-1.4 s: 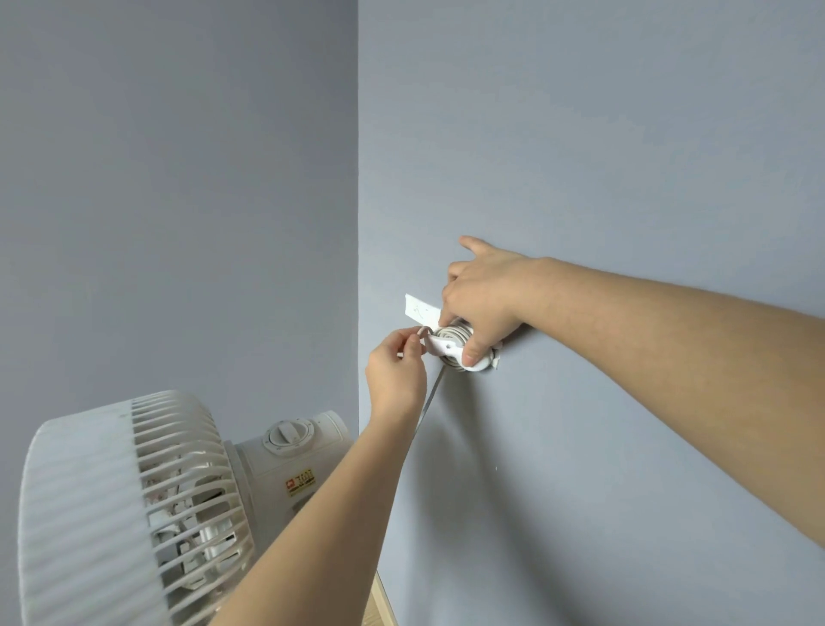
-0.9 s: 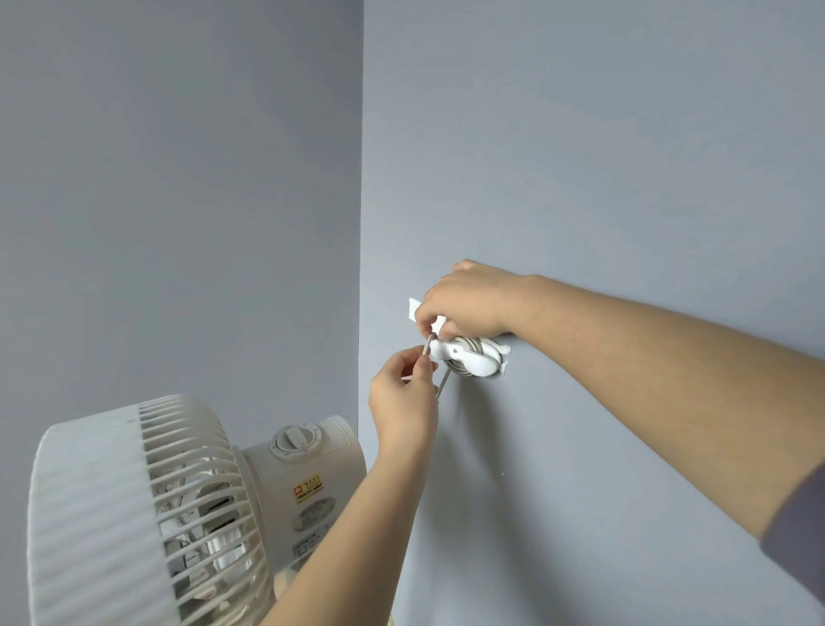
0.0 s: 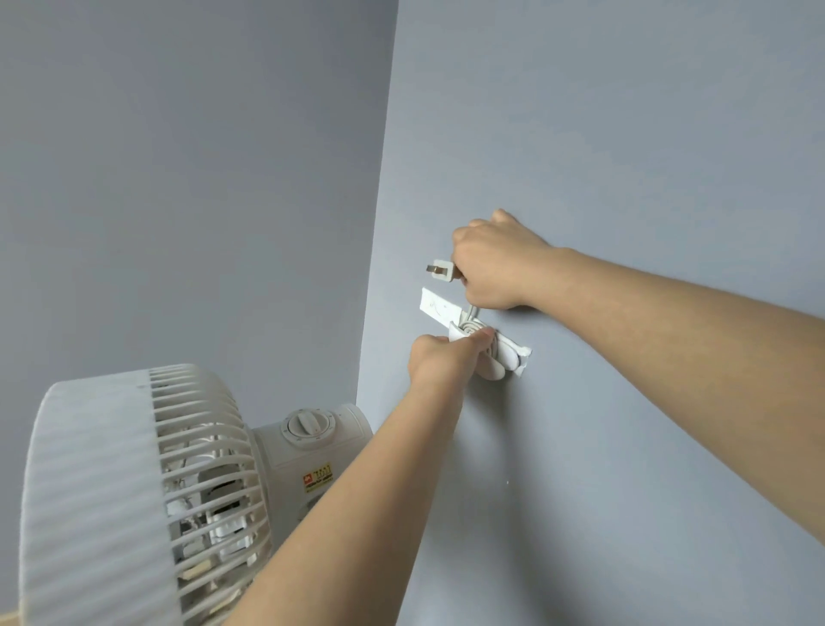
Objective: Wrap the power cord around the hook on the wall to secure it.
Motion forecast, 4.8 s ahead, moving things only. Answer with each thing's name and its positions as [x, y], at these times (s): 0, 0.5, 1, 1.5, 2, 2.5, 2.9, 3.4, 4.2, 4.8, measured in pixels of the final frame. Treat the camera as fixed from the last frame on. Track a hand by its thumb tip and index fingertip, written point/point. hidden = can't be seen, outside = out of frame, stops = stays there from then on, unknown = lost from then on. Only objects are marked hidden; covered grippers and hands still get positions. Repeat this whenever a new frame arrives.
grey power cord with plug: [472, 324] [473, 324] [480, 333] [473, 340] [473, 349] [469, 348] [464, 353] [466, 357] stops
left hand: [488, 329]/[481, 349] [490, 323]/[449, 309] [439, 345]/[432, 340] [468, 353]/[466, 350] [458, 371]/[459, 379] [457, 365]/[462, 360] [452, 367]/[457, 374] [460, 381]/[464, 364] [467, 382]/[475, 357] [473, 383]/[479, 374]
right hand: [467, 270]/[469, 277] [484, 256]/[478, 260] [498, 269]/[497, 285] [474, 336]/[473, 334] [472, 333]/[470, 336] [467, 333]/[470, 340] [447, 343]/[465, 336] [455, 336]/[465, 334] [470, 321]/[454, 324] [481, 338]/[458, 329]

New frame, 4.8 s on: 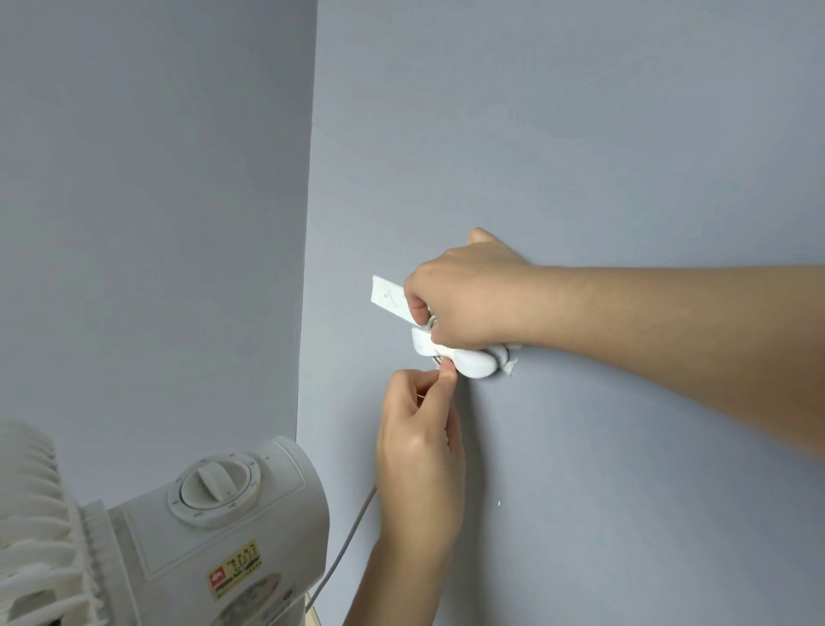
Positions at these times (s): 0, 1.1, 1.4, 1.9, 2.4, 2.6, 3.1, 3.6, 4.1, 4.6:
grey power cord with plug: [440, 360] [465, 336] [450, 366] [452, 365] [450, 358] [454, 322] [464, 320] [464, 422] stops
left hand: [450, 386]/[455, 375] [437, 357]/[443, 367] [438, 386]/[443, 385] [445, 388]/[416, 343] [470, 397]/[431, 324] [475, 355]/[466, 331] [470, 347]/[459, 333] [454, 417]/[435, 334] [397, 427]/[354, 364] [93, 466]/outside
right hand: [454, 329]/[424, 321] [430, 313]/[416, 313] [439, 316]/[418, 326] [469, 362]/[457, 346] [474, 361]/[449, 320] [500, 343]/[458, 301] [521, 304]/[486, 304] [502, 335]/[458, 328] [490, 345]/[450, 319] [470, 384]/[437, 335]

